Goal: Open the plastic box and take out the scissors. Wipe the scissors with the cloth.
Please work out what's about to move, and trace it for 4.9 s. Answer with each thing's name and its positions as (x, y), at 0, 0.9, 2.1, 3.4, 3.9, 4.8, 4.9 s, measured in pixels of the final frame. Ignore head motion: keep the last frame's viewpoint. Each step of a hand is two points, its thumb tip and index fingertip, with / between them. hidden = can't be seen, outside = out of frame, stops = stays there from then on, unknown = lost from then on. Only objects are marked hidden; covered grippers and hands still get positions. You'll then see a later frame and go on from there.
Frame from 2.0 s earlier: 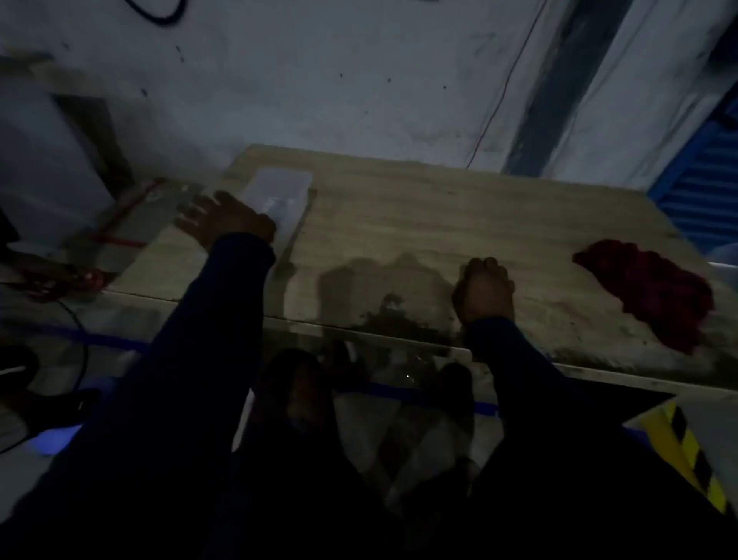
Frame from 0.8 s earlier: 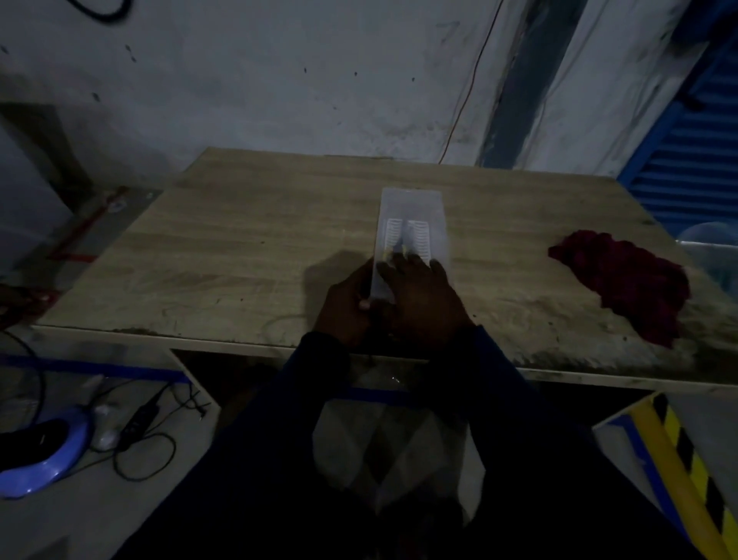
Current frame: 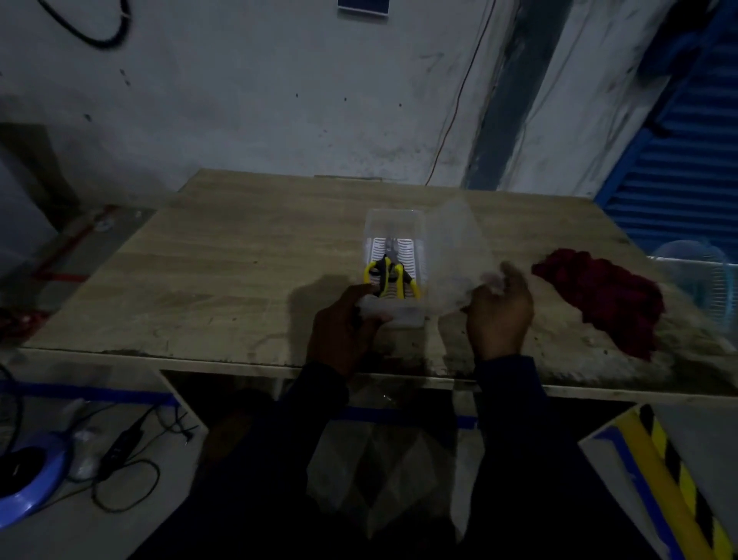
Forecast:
clear plastic box: (393, 266) (396, 267) (400, 267) (332, 259) (309, 259) (223, 259) (223, 259)
clear plastic lid: (459, 254) hidden hidden (394, 285) (345, 278) (234, 270) (234, 270)
yellow-handled scissors: (391, 267) (391, 267) (470, 276) (471, 296) (471, 296) (471, 296) (468, 288)
left hand: (388, 312)/(375, 287) (384, 312)/(375, 304) (389, 315)/(380, 301) (320, 309)/(314, 299) (294, 307)/(286, 301) (292, 304)/(299, 274) (363, 310)/(373, 292)
right hand: (485, 289)/(499, 268) (456, 266)/(455, 266) (463, 296)/(464, 294) (422, 313)/(434, 300) (372, 313)/(375, 306) (398, 287)/(399, 276) (444, 291)/(457, 273)

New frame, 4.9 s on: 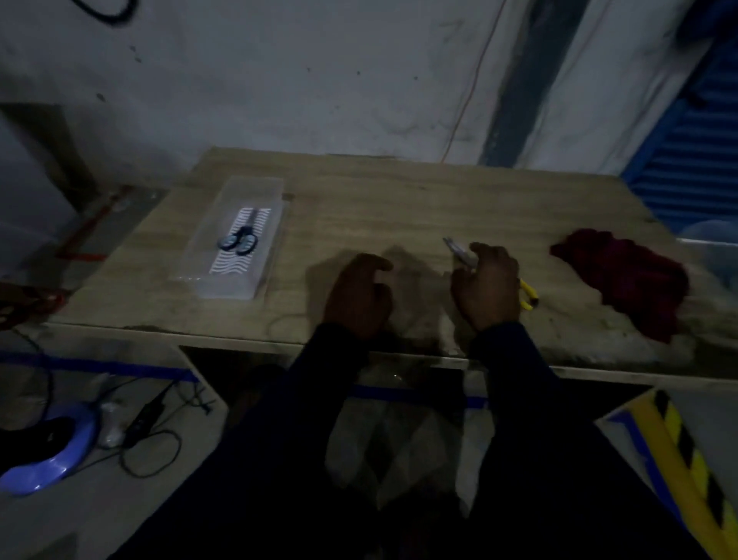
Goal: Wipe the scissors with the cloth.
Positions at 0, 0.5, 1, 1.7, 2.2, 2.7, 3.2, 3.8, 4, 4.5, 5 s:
yellow-handled scissors: (482, 268) (462, 252) (441, 268) (445, 265) (435, 267) (460, 261) (448, 259) (415, 263) (407, 273) (403, 278) (404, 285)
dark red cloth: (628, 278) (628, 278) (632, 276) (546, 285) (540, 282) (540, 282) (540, 282) (540, 282) (543, 282) (495, 260) (485, 259)
left hand: (375, 289)/(385, 272) (436, 266)/(429, 258) (449, 272)/(445, 273) (453, 275)/(452, 267) (440, 265)/(445, 266) (461, 254)/(456, 263) (444, 253)/(446, 256) (416, 253)/(419, 258) (411, 265)/(408, 270) (405, 265)/(404, 273) (411, 270)/(407, 275)
right hand: (458, 271)/(471, 253) (449, 279)/(482, 255) (549, 258)/(561, 251) (491, 264)/(485, 257) (454, 283)/(447, 265) (434, 275)/(411, 275) (461, 278)/(445, 276) (445, 271)/(434, 268) (485, 261)/(490, 245) (514, 200)/(510, 215) (480, 204)/(483, 233)

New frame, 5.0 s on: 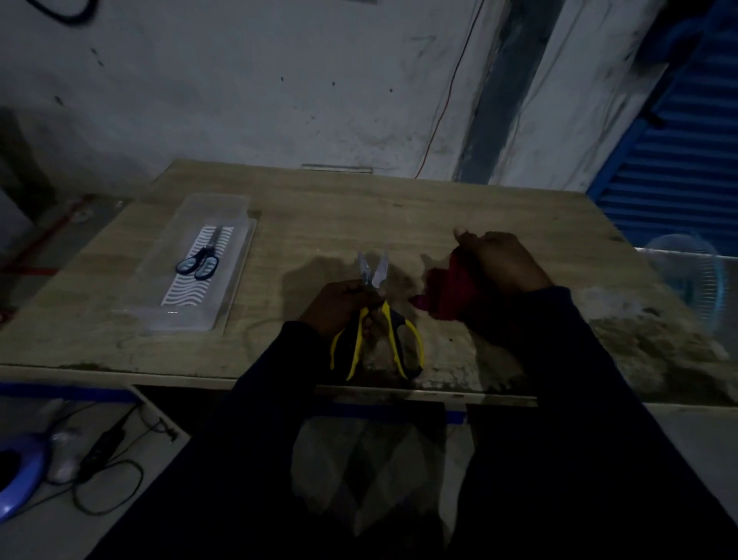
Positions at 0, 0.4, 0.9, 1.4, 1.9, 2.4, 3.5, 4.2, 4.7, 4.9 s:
yellow-handled scissors: (376, 312) (372, 307) (369, 308) (369, 308) (368, 304) (381, 311) (383, 326) stops
dark red cloth: (459, 289) (459, 264) (449, 292) (459, 300) (441, 287) (425, 308) (478, 322) (478, 320) stops
left hand: (384, 296)/(379, 301) (378, 291)/(376, 299) (374, 290)/(374, 295) (375, 290)/(374, 298) (372, 290)/(373, 295) (386, 296)/(381, 310) (388, 308)/(382, 324) (386, 307)/(376, 327) stops
right hand: (453, 230)/(457, 258) (499, 200)/(503, 197) (467, 251)/(452, 237) (473, 299)/(488, 315) (463, 220)/(460, 234) (423, 275)/(398, 275) (399, 284)/(400, 280) (401, 279)/(402, 278) (408, 273)/(408, 272) (422, 267)/(422, 269)

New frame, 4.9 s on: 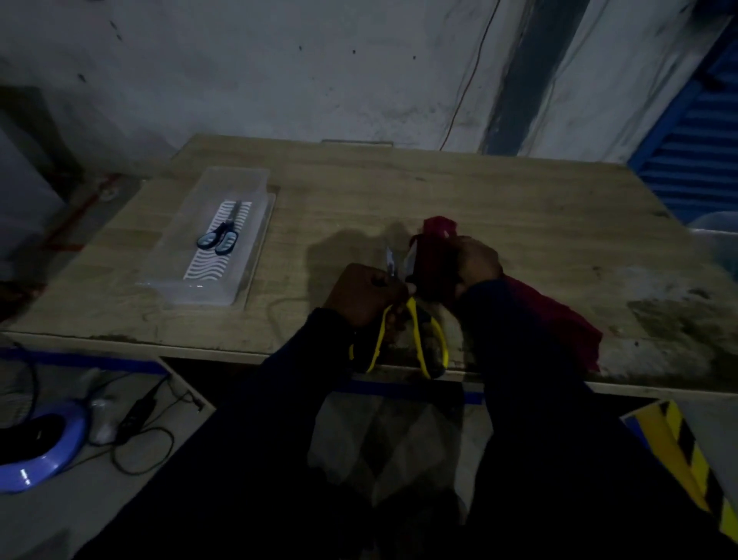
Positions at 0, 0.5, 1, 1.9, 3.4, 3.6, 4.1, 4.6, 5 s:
dark red cloth: (507, 296) (507, 297) (508, 299) (516, 297) (511, 300) (511, 297) (514, 299) (520, 305) (512, 300)
right hand: (446, 244)/(446, 246) (415, 271)/(408, 265) (408, 267)/(415, 273) (441, 254)/(444, 251) (413, 267)/(424, 268) (415, 256)/(428, 256) (420, 255)/(431, 256) (410, 274)/(422, 278) (419, 263)/(431, 264)

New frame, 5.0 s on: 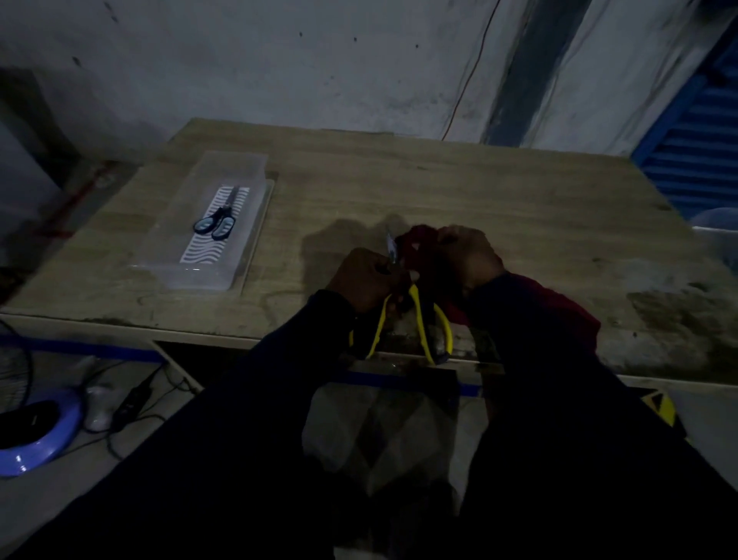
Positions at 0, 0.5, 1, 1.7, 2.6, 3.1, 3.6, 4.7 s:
yellow-handled scissors: (404, 292) (402, 291) (401, 286) (383, 249) (380, 258) (386, 259) (381, 260) (381, 262)
dark red cloth: (512, 289) (515, 291) (514, 287) (450, 215) (443, 251) (469, 263) (495, 276) (493, 277)
left hand: (413, 274)/(395, 298) (413, 270)/(397, 293) (407, 271)/(395, 288) (371, 246)/(400, 261) (396, 258)/(394, 268) (402, 264)/(402, 268) (393, 264)/(397, 267) (392, 264)/(393, 273)
right hand: (418, 251)/(431, 251) (413, 235)/(431, 237) (425, 272)/(437, 268) (435, 242)/(445, 201) (456, 236)/(444, 226) unknown

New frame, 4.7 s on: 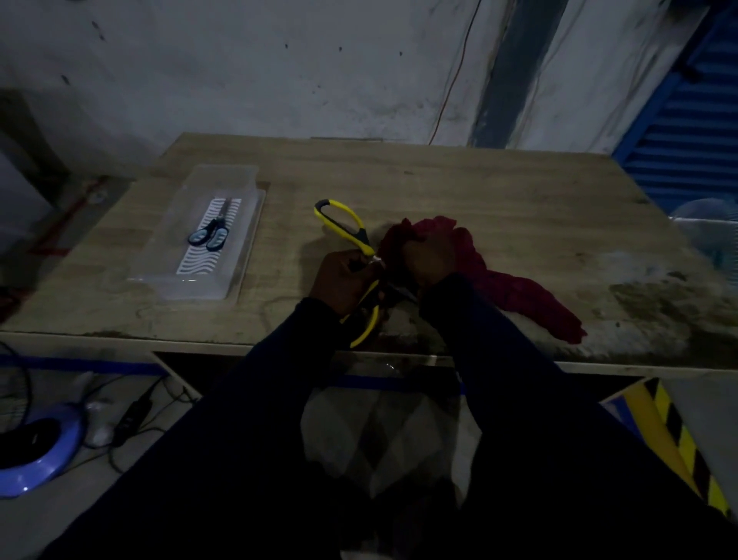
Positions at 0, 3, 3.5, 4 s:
dark red cloth: (480, 275) hidden (482, 271) (442, 243)

